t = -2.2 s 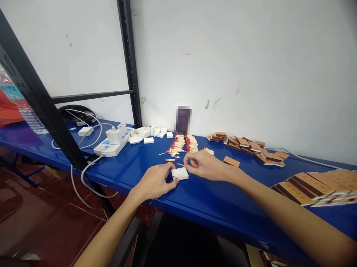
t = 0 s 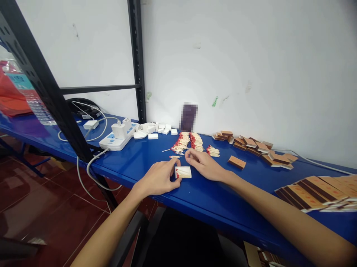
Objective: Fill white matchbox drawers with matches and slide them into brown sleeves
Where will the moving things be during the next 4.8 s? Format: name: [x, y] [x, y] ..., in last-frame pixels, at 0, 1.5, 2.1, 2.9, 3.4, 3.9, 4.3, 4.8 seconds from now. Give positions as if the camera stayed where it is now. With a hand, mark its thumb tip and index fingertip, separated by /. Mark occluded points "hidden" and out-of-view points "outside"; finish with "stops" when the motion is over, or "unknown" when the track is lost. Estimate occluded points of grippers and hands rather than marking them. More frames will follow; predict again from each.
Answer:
red-tipped match: [166, 151] [166, 151] [166, 151] [166, 151] [166, 151] [166, 151] [177, 154] [192, 158]
left hand: [179, 179]/[180, 170] [181, 177]/[181, 169] [181, 177]/[180, 170] [181, 177]/[182, 168] [181, 177]/[179, 170] [182, 180]/[181, 172] [183, 182]/[183, 171] [183, 182]/[179, 179]
right hand: [186, 159]/[186, 162] [180, 155]/[180, 158] [192, 160]/[193, 160] [183, 156]/[184, 159] [182, 169]/[185, 175] [176, 151]/[173, 152] [165, 148]/[165, 149] [192, 159]/[186, 153]

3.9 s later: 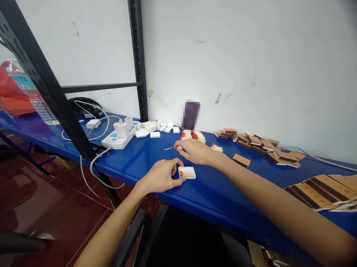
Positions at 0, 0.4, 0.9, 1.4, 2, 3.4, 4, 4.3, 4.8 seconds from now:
white matchbox drawer: [187, 173] [188, 174] [189, 174] [190, 172] [186, 172] [182, 166] [181, 164] stops
red-tipped match: [169, 148] [179, 152] [195, 156] [192, 163] [188, 168] hidden hidden hidden hidden
left hand: [185, 179]/[183, 170] [185, 180]/[185, 169] [186, 180]/[182, 178] [186, 179]/[183, 177] [185, 178]/[187, 170] [180, 171]/[183, 158] [179, 169]/[179, 154] [179, 170]/[180, 155] [179, 168]/[178, 151]
right hand: [179, 150]/[175, 151] [167, 146]/[167, 148] [195, 157]/[188, 151] [194, 163]/[194, 163] [193, 170]/[192, 171] [186, 150]/[186, 152] [187, 151]/[188, 156] [182, 148]/[183, 151] [186, 152]/[186, 155]

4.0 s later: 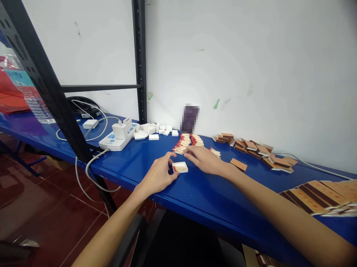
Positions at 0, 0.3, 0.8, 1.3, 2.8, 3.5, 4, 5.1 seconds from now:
right hand: [186, 155]/[187, 160] [181, 152]/[182, 155] [185, 156]/[185, 159] [184, 154]/[185, 158] [183, 152]/[183, 153] [186, 158]/[187, 161] [183, 155]/[183, 157] [188, 159]/[189, 162]

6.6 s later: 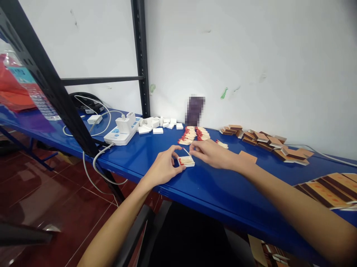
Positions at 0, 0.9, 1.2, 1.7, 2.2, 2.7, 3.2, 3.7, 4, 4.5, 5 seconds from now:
left hand: [185, 168]/[184, 151] [187, 169]/[186, 156] [185, 165]/[184, 153] [190, 168]/[185, 161] stops
right hand: [190, 152]/[192, 156] [191, 153]/[191, 156] [196, 150]/[190, 150] [195, 147]/[193, 148] [188, 144]/[189, 146] [188, 147]/[190, 150] [189, 144]/[189, 146] [187, 147]/[188, 148] [189, 148]/[190, 151] [195, 155]/[196, 159] [190, 148]/[190, 152]

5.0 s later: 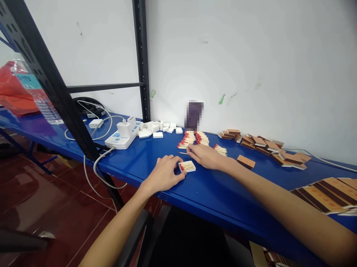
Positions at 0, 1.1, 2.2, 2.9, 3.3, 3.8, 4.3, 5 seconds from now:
red-tipped match: [183, 154] [184, 154] [186, 161] hidden hidden hidden hidden hidden
right hand: [188, 152]/[189, 155] [188, 154]/[191, 156] [190, 158]/[193, 162] [184, 148]/[186, 151] [186, 151]/[186, 153] [185, 149]/[185, 150] [189, 157]/[189, 159] [208, 155]/[209, 157]

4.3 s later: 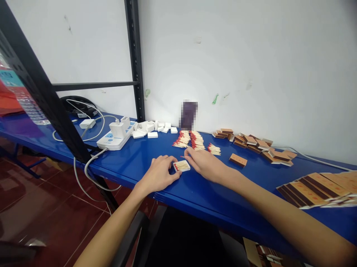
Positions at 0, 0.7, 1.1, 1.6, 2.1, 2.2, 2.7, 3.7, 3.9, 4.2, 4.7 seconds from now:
red-tipped match: hidden hidden hidden hidden hidden hidden [194, 160] [200, 159] [196, 163] [187, 164] hidden
right hand: [183, 157]/[183, 159] [202, 154]/[203, 156] [203, 157]/[202, 157] [200, 157]/[201, 161] [192, 166]/[191, 167] [194, 162]/[193, 163] [199, 157]/[200, 159] [202, 158]/[203, 161] [200, 162]/[201, 165] [192, 160]/[193, 163] [199, 153]/[199, 157]

